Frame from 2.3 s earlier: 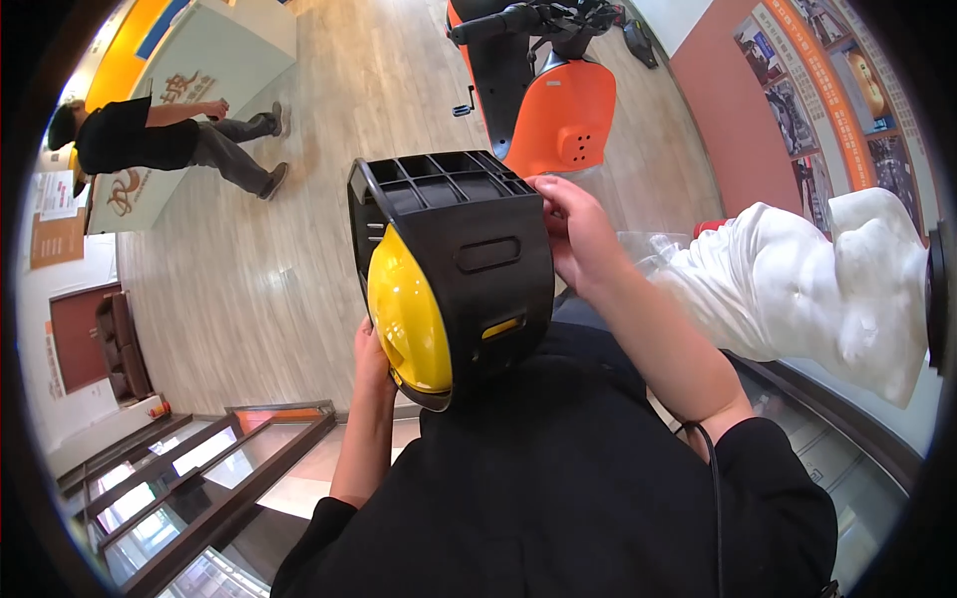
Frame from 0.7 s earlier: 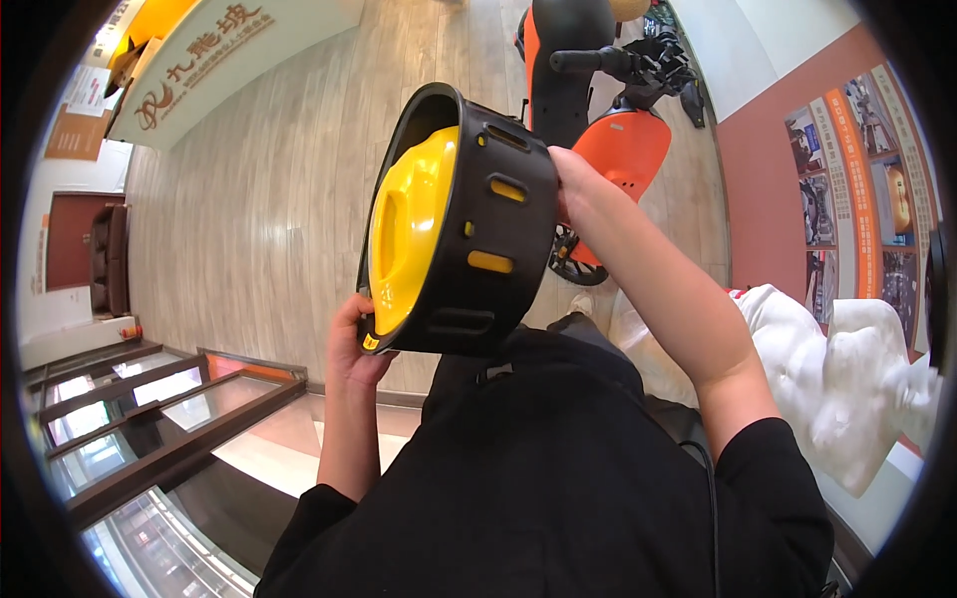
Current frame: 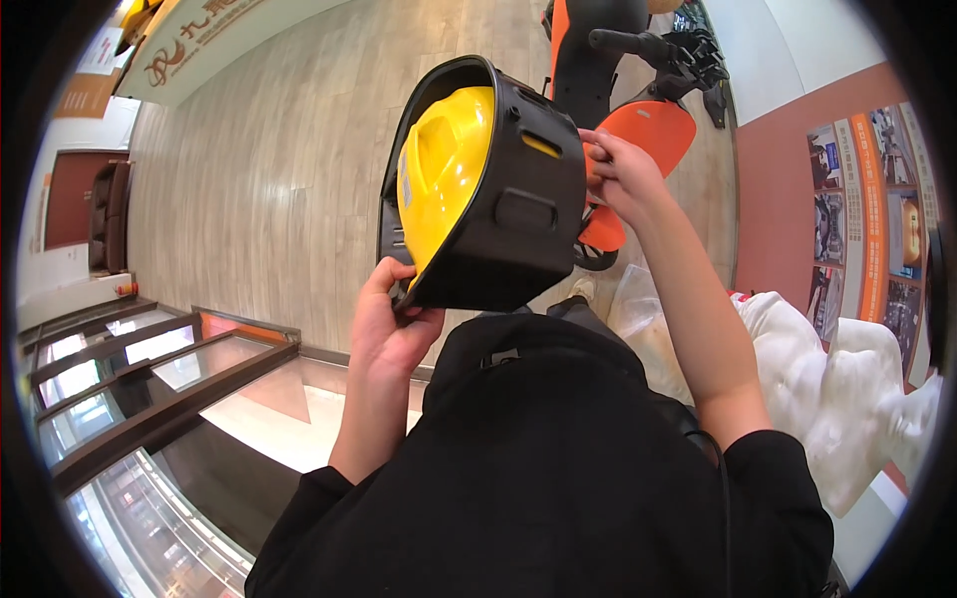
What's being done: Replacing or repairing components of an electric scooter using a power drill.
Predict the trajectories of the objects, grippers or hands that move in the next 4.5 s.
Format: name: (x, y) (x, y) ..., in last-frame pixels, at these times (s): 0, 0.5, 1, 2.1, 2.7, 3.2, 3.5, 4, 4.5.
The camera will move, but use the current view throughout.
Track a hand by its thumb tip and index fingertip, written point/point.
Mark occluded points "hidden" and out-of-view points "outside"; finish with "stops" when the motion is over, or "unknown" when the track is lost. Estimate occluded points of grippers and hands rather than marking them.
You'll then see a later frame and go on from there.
black scooter basket with yellow helmet: (478, 191) (440, 143) (433, 141) (443, 148) (455, 139) (498, 178) (554, 237) (564, 255) (516, 201)
left hand: (410, 261)/(405, 269) (374, 218)/(364, 238) (355, 223)/(343, 247) (355, 222)/(350, 255) (364, 220)/(350, 255) (448, 286)/(456, 271) (497, 350)/(502, 324) (443, 366)/(415, 352) (389, 226)/(362, 233)
right hand: (593, 135)/(572, 139) (542, 184)/(526, 157) (533, 173)/(514, 143) (605, 174)/(588, 176) (591, 178)/(563, 164) (579, 109)/(558, 100) (562, 128)/(540, 122) (568, 173)/(548, 169) (589, 217)/(572, 212)

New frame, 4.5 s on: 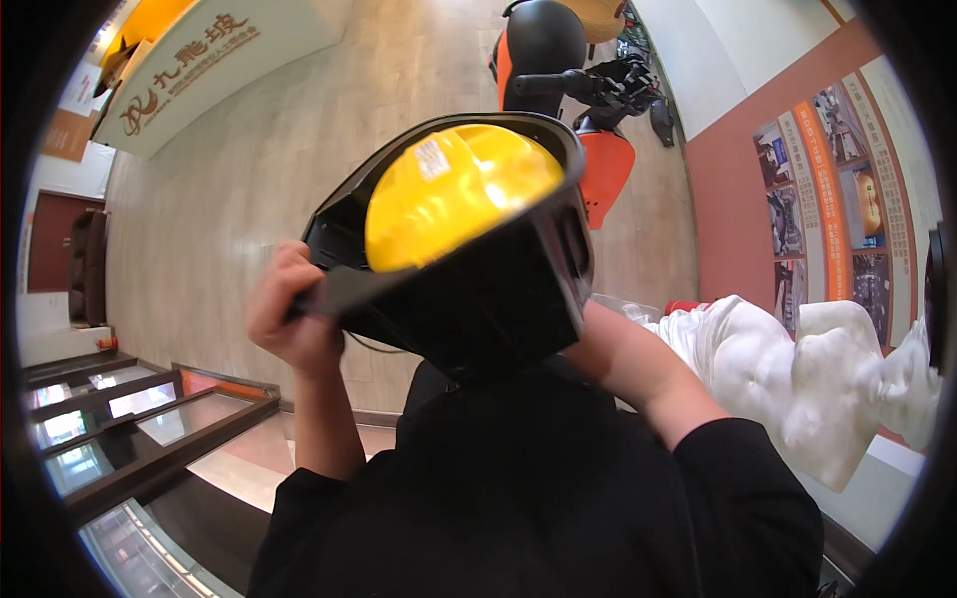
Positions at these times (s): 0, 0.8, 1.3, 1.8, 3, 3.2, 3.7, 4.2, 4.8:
black scooter basket with yellow helmet: (456, 247) (364, 220) (377, 227) (366, 245) (382, 244) (381, 243) (366, 242) stops
single silver screw: hidden (534, 302) (476, 334) (456, 331) (468, 324) (437, 323) (422, 321) (416, 325) (423, 318)
left hand: (339, 278)/(317, 285) (257, 238)/(220, 272) (264, 242)/(230, 289) (284, 257)/(240, 311) (292, 265)/(257, 320) (278, 254)/(245, 311) (269, 256)/(242, 310) (269, 260)/(240, 313) (273, 252)/(246, 304)
right hand: (533, 253)/(517, 250) (546, 303)/(533, 292) (484, 342)/(475, 322) (467, 337)/(469, 318) (491, 327)/(489, 309) (490, 338)/(479, 310) (593, 315)/(530, 244) (567, 331)/(514, 260) (555, 296)/(512, 264)

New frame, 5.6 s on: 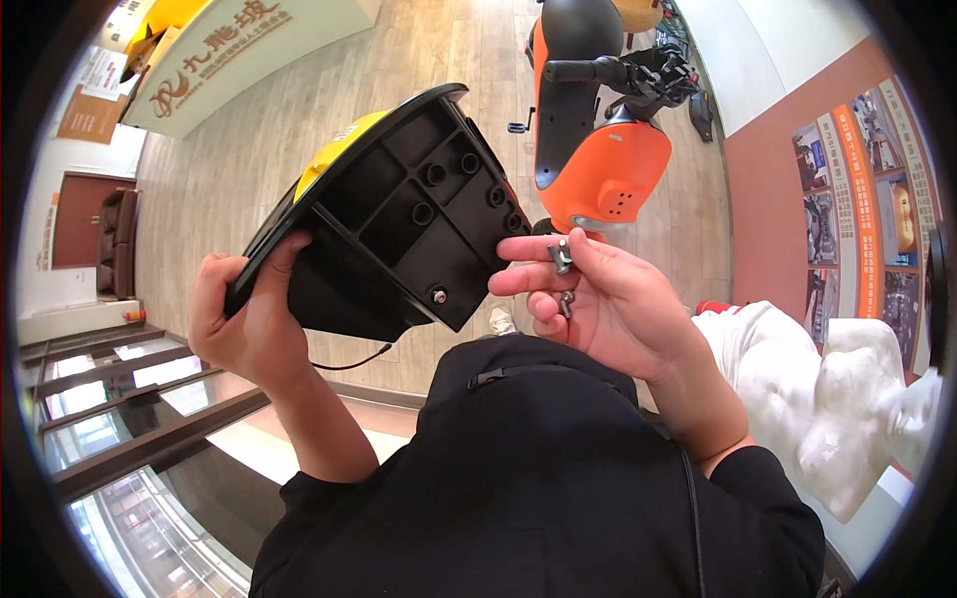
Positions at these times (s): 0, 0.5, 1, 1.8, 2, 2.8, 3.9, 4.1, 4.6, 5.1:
black scooter basket with yellow helmet: (392, 217) (392, 222) (399, 226) (398, 226) (403, 227) (380, 227) (439, 304) (488, 300) (384, 288) (379, 286)
handful of silver screws: (562, 272) (561, 273) (573, 282) (608, 278) (608, 290) (602, 295) hidden hidden hidden hidden
single silver screw: (438, 295) (442, 304) (445, 306) (423, 338) (422, 340) hidden hidden hidden hidden hidden
left hand: (297, 227)/(266, 271) (309, 233)/(271, 275) (320, 238)/(280, 274) (304, 254)/(272, 278) (307, 254)/(269, 281) (303, 276)/(275, 301) (381, 434)/(373, 444) (367, 414)/(354, 404) (312, 351)/(333, 301) (293, 361)/(311, 324)
right hand: (582, 226)/(513, 247) (585, 213)/(513, 239) (582, 229)/(567, 266) (599, 299)/(625, 284) (625, 323)/(639, 286) (623, 305)/(640, 280) (568, 255)/(559, 228) (587, 274)/(567, 237) (463, 309)/(469, 296) (461, 308)/(474, 303)

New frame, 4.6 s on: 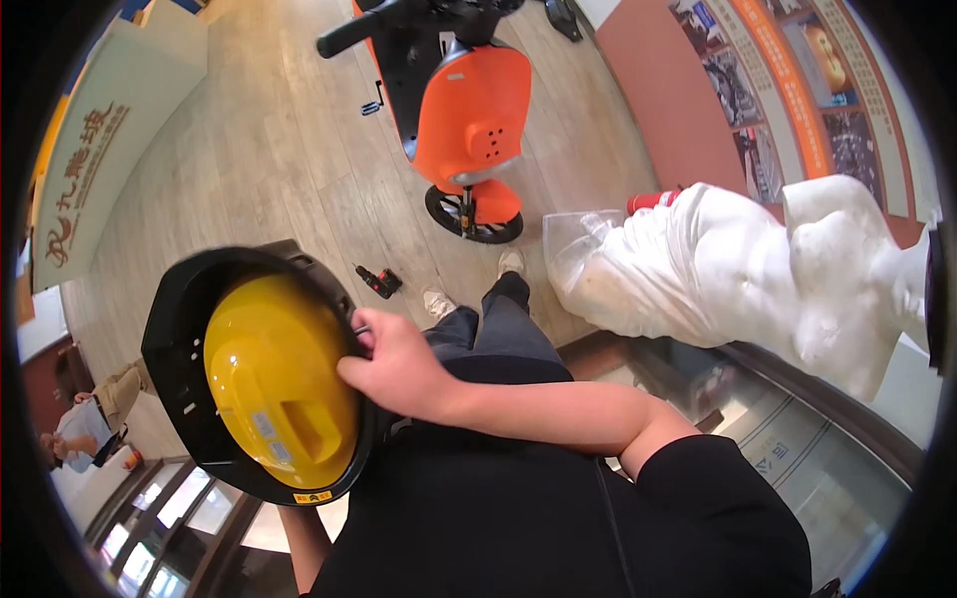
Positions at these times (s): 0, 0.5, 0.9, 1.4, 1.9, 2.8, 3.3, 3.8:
black scooter basket with yellow helmet: (269, 374) (270, 367) (257, 362) (348, 353) (389, 339) (421, 357) (451, 307) (431, 289)
handful of silver screws: hidden hidden hidden (495, 339) (572, 278) (617, 232) (601, 226) hidden
left hand: (244, 467)/(239, 403) (245, 468)/(243, 422) (267, 442)/(253, 410) (308, 423)/(300, 383) (327, 409)/(323, 363) (337, 406)/(329, 348) (371, 364)/(363, 310) (353, 353)/(338, 305)
right hand: (351, 358)/(353, 338) (346, 362)/(360, 347) (346, 372)/(359, 355) (487, 317)/(503, 356) (570, 295)/(584, 273) (595, 265)/(618, 254) (588, 233)/(577, 226) (519, 203)/(515, 195)

